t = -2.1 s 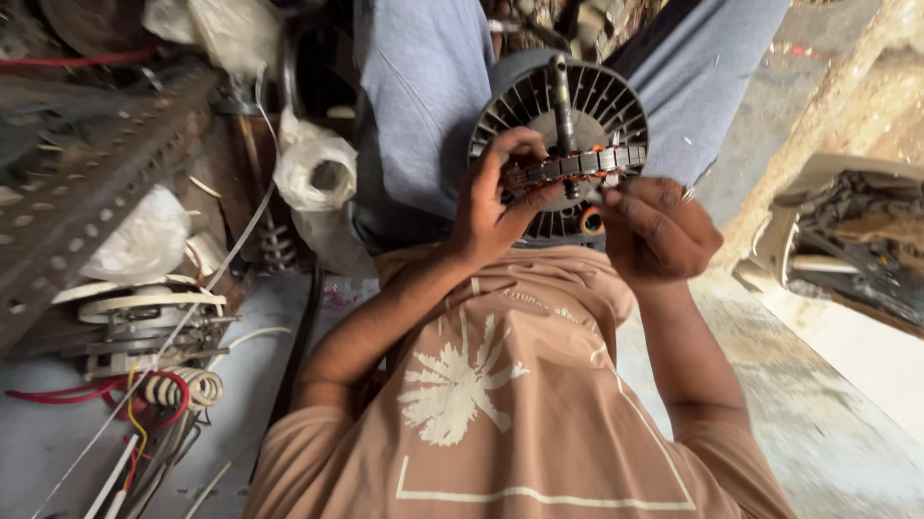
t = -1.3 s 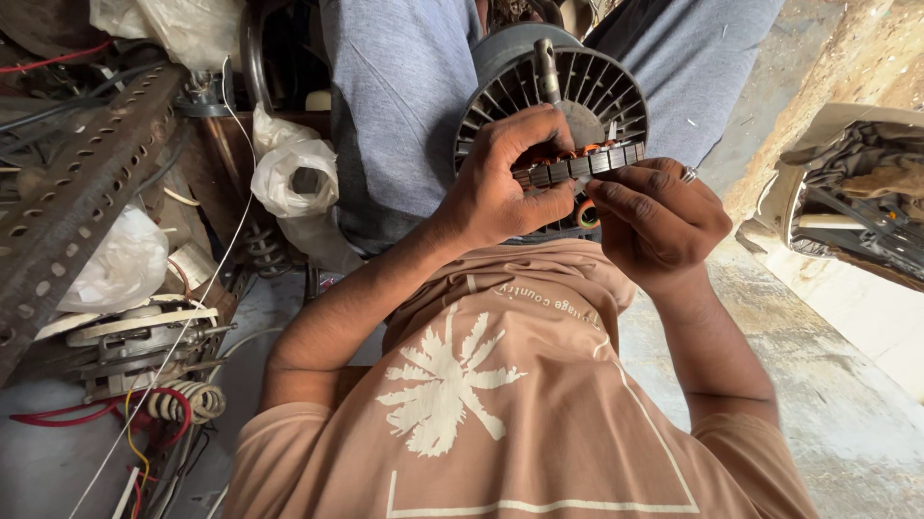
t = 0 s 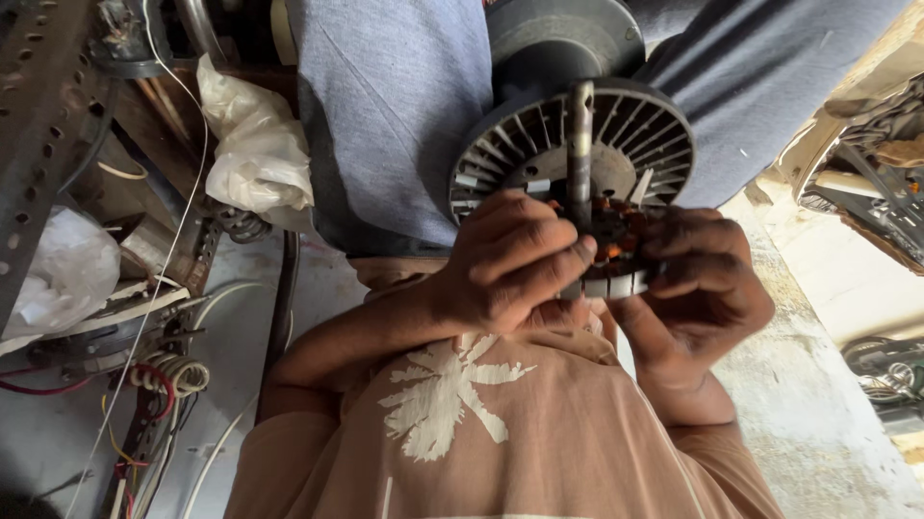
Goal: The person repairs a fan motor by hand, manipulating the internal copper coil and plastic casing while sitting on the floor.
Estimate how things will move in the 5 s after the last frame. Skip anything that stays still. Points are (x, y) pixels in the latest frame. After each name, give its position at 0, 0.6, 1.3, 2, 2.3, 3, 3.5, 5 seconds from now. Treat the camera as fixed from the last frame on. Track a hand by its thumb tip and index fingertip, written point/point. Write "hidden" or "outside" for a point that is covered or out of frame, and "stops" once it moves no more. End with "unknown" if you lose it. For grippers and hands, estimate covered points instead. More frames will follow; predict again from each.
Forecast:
motor stator with copper coils and shaft: (592, 259) (597, 263) (609, 219) (609, 219) (609, 219) (609, 219) (609, 219) (596, 224)
small white insulation strip: hidden hidden hidden (553, 342) (580, 341) (593, 279) (556, 310) (605, 281)
left hand: (597, 323)/(593, 248) (554, 311)/(548, 236) (512, 227)/(521, 207) (540, 353)/(538, 345) (568, 367)/(577, 357) (536, 295)/(542, 290) (556, 344)/(544, 315) (583, 278)/(598, 270)
right hand: (614, 285)/(657, 288) (627, 299)/(746, 270) (686, 342)/(708, 339) (556, 337)/(576, 332) (590, 317)/(610, 307) (607, 281)/(626, 273) (551, 297)/(562, 297) (619, 270)/(622, 278)

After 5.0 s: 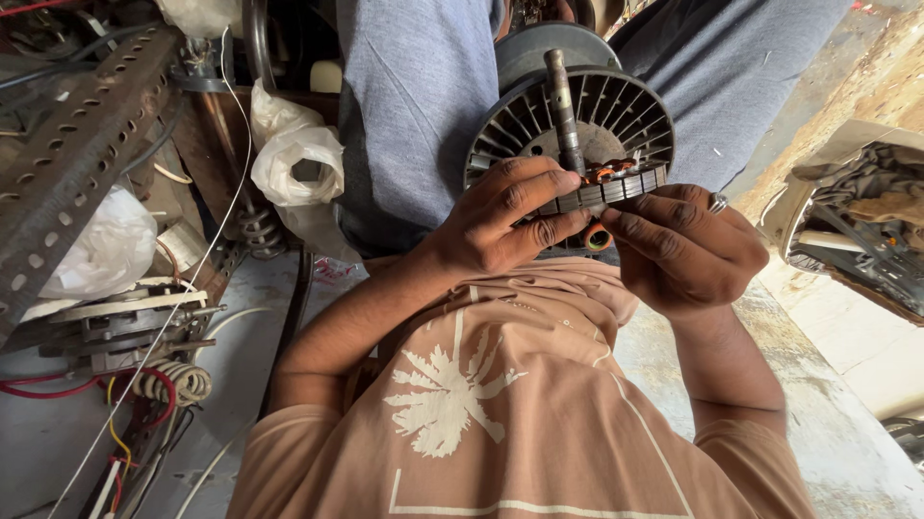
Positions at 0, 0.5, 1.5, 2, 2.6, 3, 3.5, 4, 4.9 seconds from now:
motor stator with copper coils and shaft: (589, 189) (579, 197) (559, 199) (547, 181) (560, 192) (568, 192) (628, 280) (659, 449) (659, 449)
left hand: (581, 231)/(592, 212) (575, 232)/(589, 215) (551, 218)/(546, 141) (561, 222)/(542, 127) (571, 218)/(559, 182) (585, 239)/(580, 173) (547, 243)/(575, 161) (457, 227)/(452, 207) (501, 207)/(487, 183)
right hand: (608, 203)/(611, 203) (608, 220)/(597, 216) (583, 220)/(587, 209) (590, 215)/(630, 198) (586, 220)/(645, 211) (584, 230)/(628, 233) (603, 215)/(604, 219) outside (747, 241)/(764, 217)

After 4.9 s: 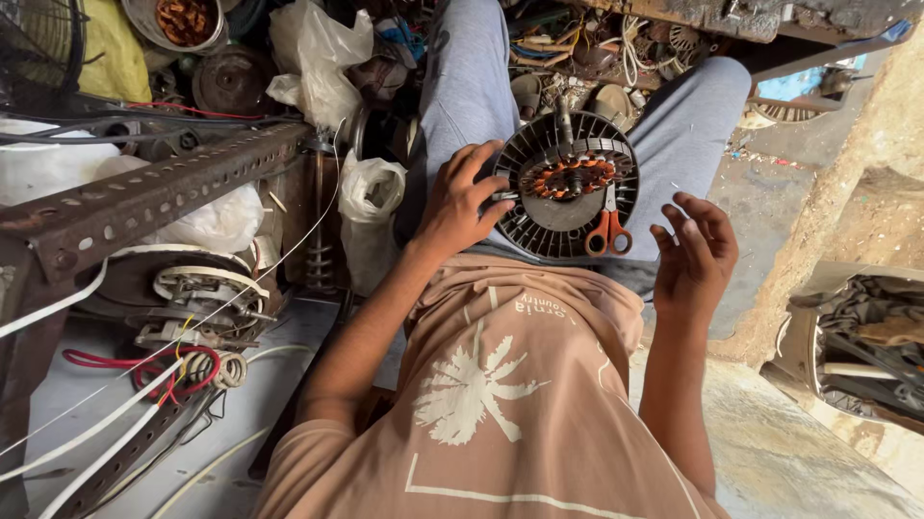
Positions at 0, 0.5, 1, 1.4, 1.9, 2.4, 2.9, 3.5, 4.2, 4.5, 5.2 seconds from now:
motor stator with copper coils and shaft: (572, 170) (572, 170) (572, 170) (572, 170) (572, 170) (572, 170) (572, 170) (521, 56) (526, 74) (532, 79) (531, 80)
small white insulation strip: hidden hidden (524, 206) (528, 215) (535, 211) (550, 214) (536, 209) (563, 160) (563, 143) (560, 144) hidden
left hand: (511, 205)/(502, 189) (509, 214)/(501, 198) (520, 206)/(514, 193) (529, 216)/(522, 204) (534, 217)/(526, 201) (512, 199)/(518, 189) (534, 208)/(518, 189) (532, 146)/(511, 130) (545, 141)/(544, 124) (548, 145)/(548, 125) (550, 146)/(549, 127)
right hand: (689, 223)/(695, 205) (670, 226)/(673, 212) (554, 241)/(564, 225) (532, 219)/(536, 211) (538, 214)/(542, 210) (560, 212)/(562, 205) (548, 214)/(552, 208) (556, 161)/(569, 156) (567, 143)/(571, 142) (566, 145)/(565, 140) (568, 147)/(562, 134)

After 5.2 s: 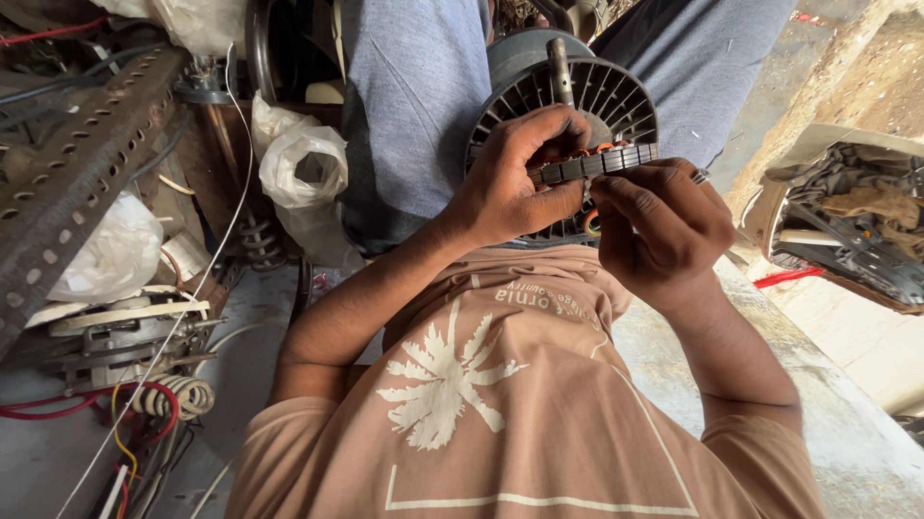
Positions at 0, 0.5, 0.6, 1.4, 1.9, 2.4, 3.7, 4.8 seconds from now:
motor stator with copper coils and shaft: (589, 164) (589, 163) (592, 162) (587, 173) (591, 172) (580, 174) (571, 175) (569, 190)
left hand: (582, 184)/(583, 152) (591, 182)/(585, 152) (590, 182)/(587, 152) (580, 193)/(581, 158) (595, 197)/(583, 160) (579, 197)/(578, 150) (575, 195)/(557, 166) (580, 211)/(568, 185)
right hand: (609, 184)/(606, 178) (603, 175)/(604, 173) (603, 178)/(601, 174) (600, 186)/(601, 183) (602, 186)/(597, 178) (602, 188)/(586, 179) (607, 198)/(588, 188) (590, 190)/(633, 200)

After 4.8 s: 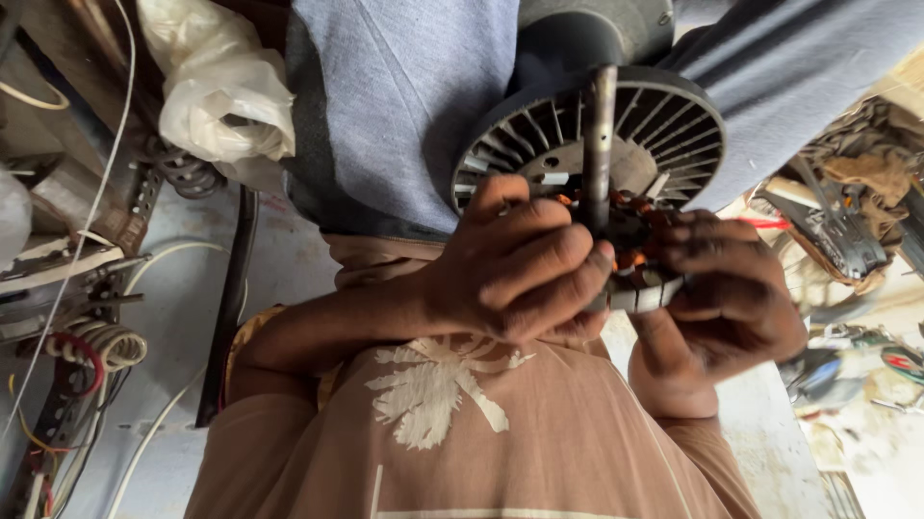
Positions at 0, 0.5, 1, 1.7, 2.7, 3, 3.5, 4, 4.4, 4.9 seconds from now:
motor stator with copper coils and shaft: (606, 259) (614, 257) (653, 338) (623, 465) (623, 465) (591, 384) (660, 427) (665, 390) (661, 386) (663, 382)
small white insulation strip: hidden hidden hidden hidden (581, 350) (623, 328) (663, 384) (660, 382) (648, 376) (654, 370)
left hand: (612, 298)/(607, 258) (620, 316)/(617, 261) (634, 343)/(677, 302) (527, 282)/(540, 272) (565, 413)/(549, 429) (578, 344)/(587, 336) (627, 385)/(666, 369) (622, 359)/(638, 335) (629, 357)/(630, 338) (638, 359)/(629, 338)
right hand: (638, 295)/(683, 308) (638, 297)/(674, 319) (668, 311)/(680, 316) (696, 337)/(704, 344) (578, 345)/(597, 360) (625, 333)/(640, 343) (673, 378)/(680, 403) (669, 378)/(670, 402) (660, 377)/(666, 396) (665, 371)/(678, 392)

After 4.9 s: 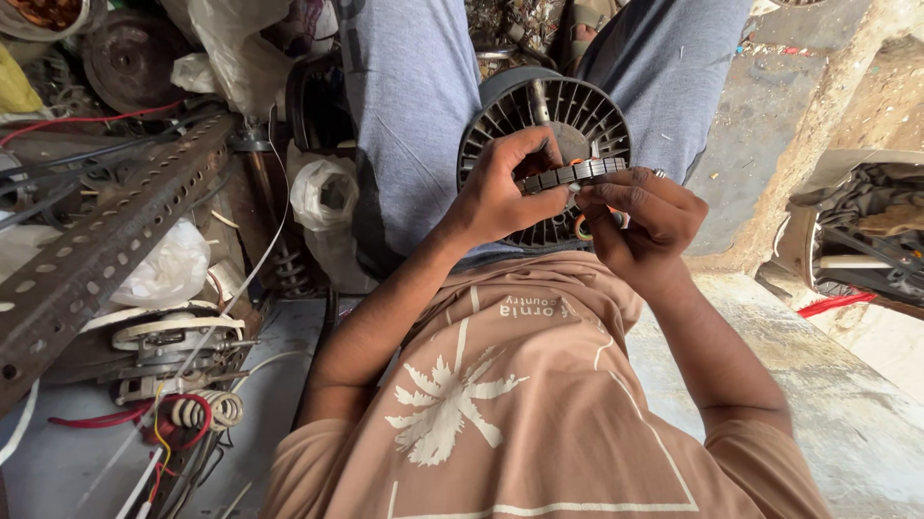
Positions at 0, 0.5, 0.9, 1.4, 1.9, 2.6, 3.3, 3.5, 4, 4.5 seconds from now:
motor stator with copper coils and shaft: (567, 174) (565, 176) (562, 168) (559, 167) (555, 166) (550, 166) (543, 176) (541, 170) (536, 167) (552, 174)
left hand: (566, 192)/(550, 177) (571, 193)/(557, 168) (552, 187)/(554, 161) (556, 182)/(545, 169) (559, 183)/(547, 167) (544, 184)/(546, 154) (562, 205)/(546, 177) (554, 200)/(547, 177) (546, 186)/(532, 176) (549, 207)/(551, 162)
right hand: (589, 194)/(594, 192) (588, 195)/(586, 193) (588, 183)/(591, 183) (583, 183)/(577, 179) (580, 185)/(573, 177) (562, 182)/(574, 168) (569, 191)/(598, 199) (565, 186)/(599, 200) (556, 183)/(599, 204) (552, 197)/(583, 196)

